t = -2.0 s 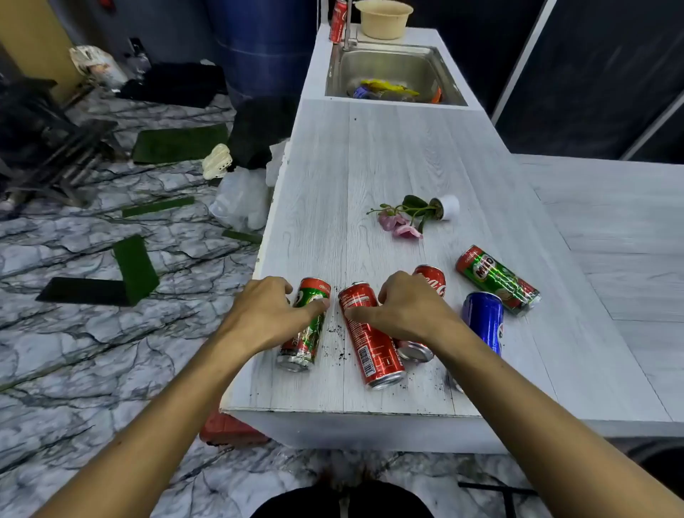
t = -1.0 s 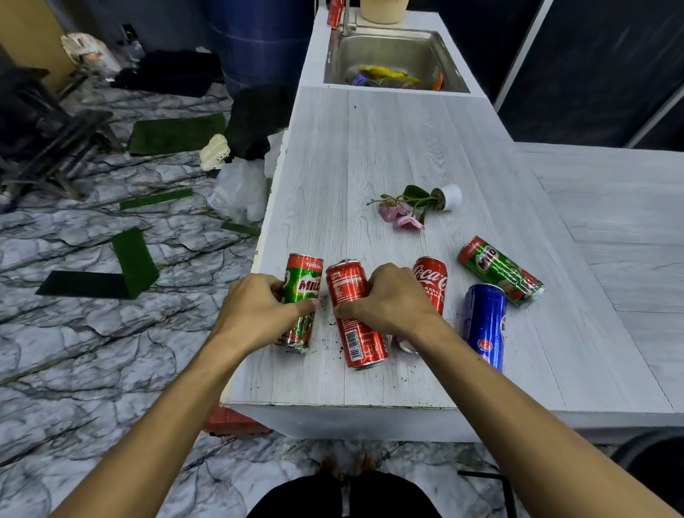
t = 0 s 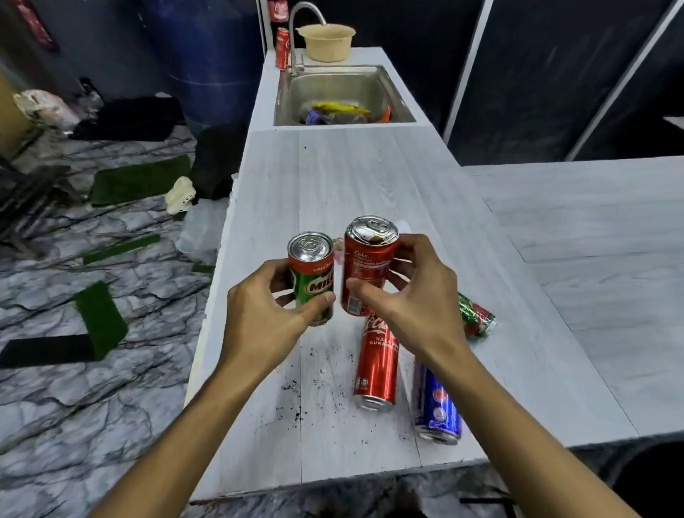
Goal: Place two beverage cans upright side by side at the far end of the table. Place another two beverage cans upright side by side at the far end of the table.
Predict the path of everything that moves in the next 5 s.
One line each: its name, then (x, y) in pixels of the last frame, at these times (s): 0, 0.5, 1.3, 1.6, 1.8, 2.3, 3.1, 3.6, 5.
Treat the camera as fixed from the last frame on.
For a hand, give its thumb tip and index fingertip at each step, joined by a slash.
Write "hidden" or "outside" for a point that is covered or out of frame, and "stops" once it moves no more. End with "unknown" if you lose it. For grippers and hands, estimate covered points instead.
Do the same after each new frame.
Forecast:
green Milo can: (312, 278) (460, 224) (556, 199) (561, 195) (563, 192) (563, 198) stops
red Coca-Cola can: (368, 266) (505, 227) (596, 204) (594, 199) stops
blue Pepsi can: (436, 397) (436, 397) (436, 397) (436, 397) (436, 397) (436, 397) (436, 397) (436, 397) (437, 379)
left hand: (332, 297)/(300, 263) (482, 241)/(449, 211) (575, 209)/(544, 188) (579, 205)/(549, 186) (580, 203)/(551, 184) (577, 209)/(550, 189) (570, 245)/(534, 221) (538, 271)/(506, 241) (408, 355)/(362, 339)
right hand: (350, 282)/(385, 241) (499, 239)/(535, 207) (592, 206)/(621, 186) (589, 200)/(618, 183) (587, 200)/(614, 185) (588, 202)/(615, 187) (596, 239)/(617, 225) (553, 271)/(576, 248) (411, 373)/(457, 374)

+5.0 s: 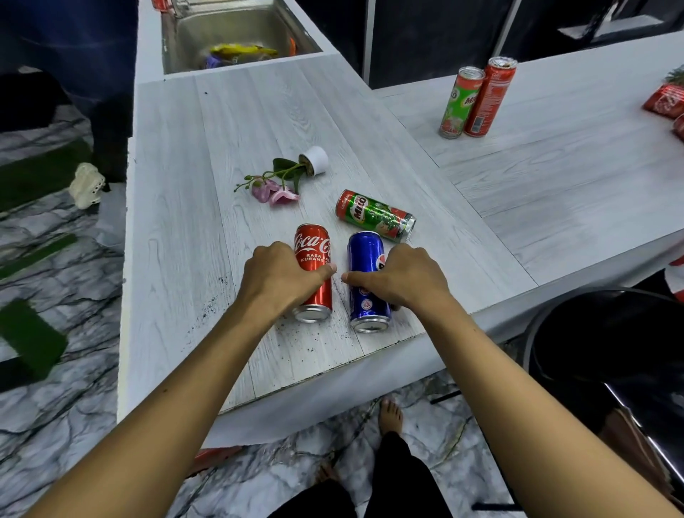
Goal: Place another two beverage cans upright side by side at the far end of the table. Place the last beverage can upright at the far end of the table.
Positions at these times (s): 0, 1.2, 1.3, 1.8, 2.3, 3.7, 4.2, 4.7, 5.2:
red Coca-Cola can: (312, 272) (403, 194) (425, 177) (483, 135) (490, 115) (483, 116) stops
blue Pepsi can: (368, 281) (448, 202) (465, 189) (516, 139) (519, 113) stops
left hand: (335, 264)/(293, 263) (425, 213)/(381, 182) (445, 196)/(402, 167) (497, 151)/(464, 130) (506, 127)/(472, 111) (494, 137)/(454, 124) (453, 161)/(423, 143) (368, 203)/(344, 177) (328, 239)/(302, 207)
right hand: (339, 277)/(383, 271) (439, 206)/(461, 189) (457, 192)/(479, 174) (512, 142)/(533, 127) (513, 114)/(533, 105) (508, 143)/(534, 127) (461, 169)/(480, 150) (382, 197)/(398, 161) (353, 231)/(373, 190)

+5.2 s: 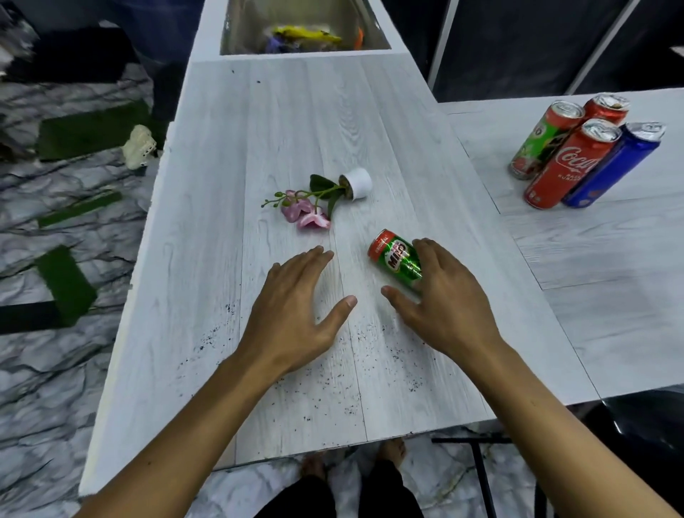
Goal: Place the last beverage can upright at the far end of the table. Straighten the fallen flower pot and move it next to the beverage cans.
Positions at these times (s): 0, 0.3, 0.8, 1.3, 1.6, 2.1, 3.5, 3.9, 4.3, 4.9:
green Milo can: (404, 263) (404, 261) (403, 259) (429, 256) (469, 272) (567, 247) (624, 201) stops
left hand: (353, 296)/(330, 247) (358, 299)/(338, 252) (364, 308)/(347, 259) (378, 302)/(364, 251) (407, 300)/(393, 251) (488, 276)/(473, 230) (567, 239)/(548, 202) (566, 245)/(545, 207) (537, 257)/(519, 219) (412, 267)/(400, 229)
right hand: (384, 288)/(418, 240) (390, 280)/(420, 247) (400, 276)/(419, 256) (415, 281)/(437, 252) (448, 291)/(477, 261) (549, 256)/(582, 235) (613, 205)/(643, 191) (611, 231)/(645, 214) (578, 265)/(608, 241) (430, 279)/(447, 230)

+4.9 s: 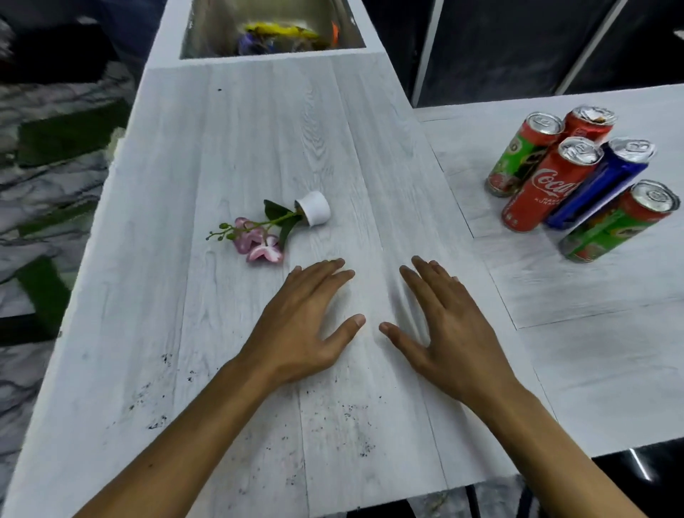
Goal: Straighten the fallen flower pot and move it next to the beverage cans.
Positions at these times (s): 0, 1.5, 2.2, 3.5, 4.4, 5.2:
pink orchid in small white pot: (277, 226) (271, 224) (301, 184) (459, 164) stops
left hand: (362, 316)/(353, 267) (275, 309)/(263, 266) (288, 306)/(278, 262) (401, 270)/(386, 233) (405, 268)/(394, 226) (428, 283)/(422, 235)
right hand: (385, 326)/(407, 268) (318, 211)/(305, 204) (319, 217)/(329, 189) (451, 201)/(461, 176) (463, 224)/(482, 201) (445, 289)/(454, 247)

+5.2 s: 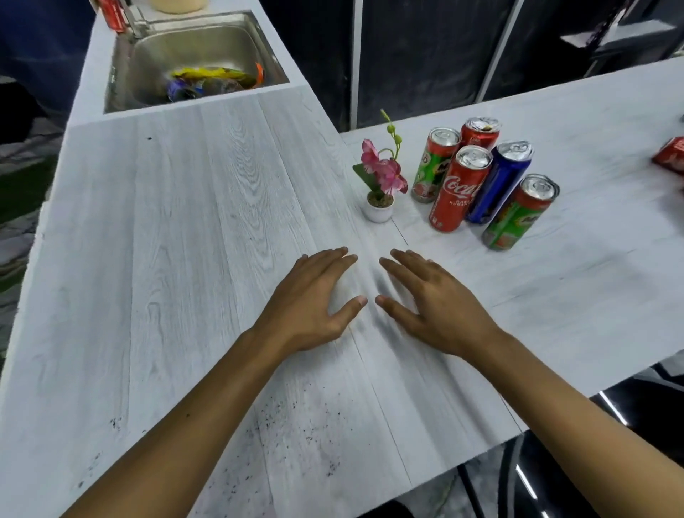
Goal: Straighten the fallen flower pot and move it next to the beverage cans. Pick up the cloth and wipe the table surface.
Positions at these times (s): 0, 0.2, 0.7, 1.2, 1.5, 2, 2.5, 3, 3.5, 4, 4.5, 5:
folded brown cloth: hidden hidden hidden outside outside outside outside outside outside outside (516, 475) (399, 385)
left hand: (364, 295)/(354, 251) (369, 319)/(362, 270) (430, 415)/(437, 353) outside outside outside outside outside outside outside (522, 510)/(541, 483) (377, 403)/(384, 372)
right hand: (380, 298)/(385, 257) (389, 320)/(397, 277) (462, 426)/(486, 374) outside outside outside outside outside outside outside outside/(615, 479) (443, 404)/(443, 359)

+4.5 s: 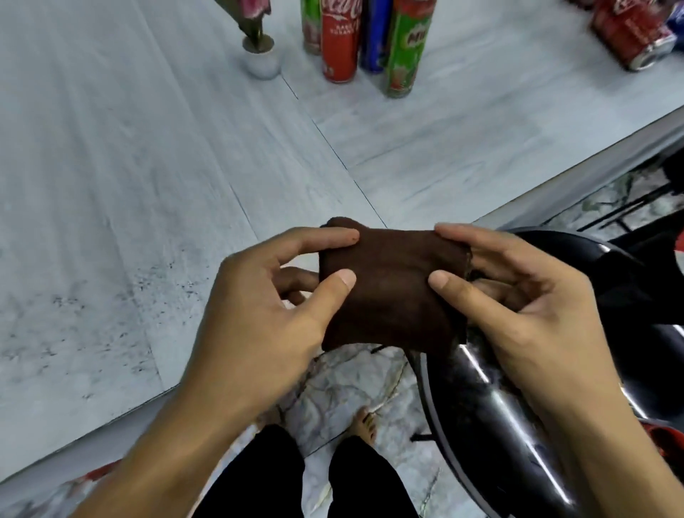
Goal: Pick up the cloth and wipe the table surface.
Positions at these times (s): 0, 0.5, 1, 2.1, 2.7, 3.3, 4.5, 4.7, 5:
folded brown cloth: (393, 286) (289, 236) (294, 255) (304, 250) (311, 251) (259, 244) (276, 246) (215, 259) (187, 321)
left hand: (355, 272)/(365, 235) (231, 224)/(232, 188) (237, 242)/(237, 216) (145, 211)/(159, 174) (147, 197)/(170, 157) (154, 190)/(176, 153) (107, 204)/(139, 168) (98, 203)/(130, 168) (83, 209)/(117, 172)
right hand: (439, 280)/(448, 232) (307, 220)/(300, 171) (296, 240)/(287, 202) (217, 235)/(244, 194) (231, 225)/(247, 187) (177, 224)/(192, 186) (184, 224)/(209, 189) (113, 243)/(134, 204) (77, 310)/(95, 264)

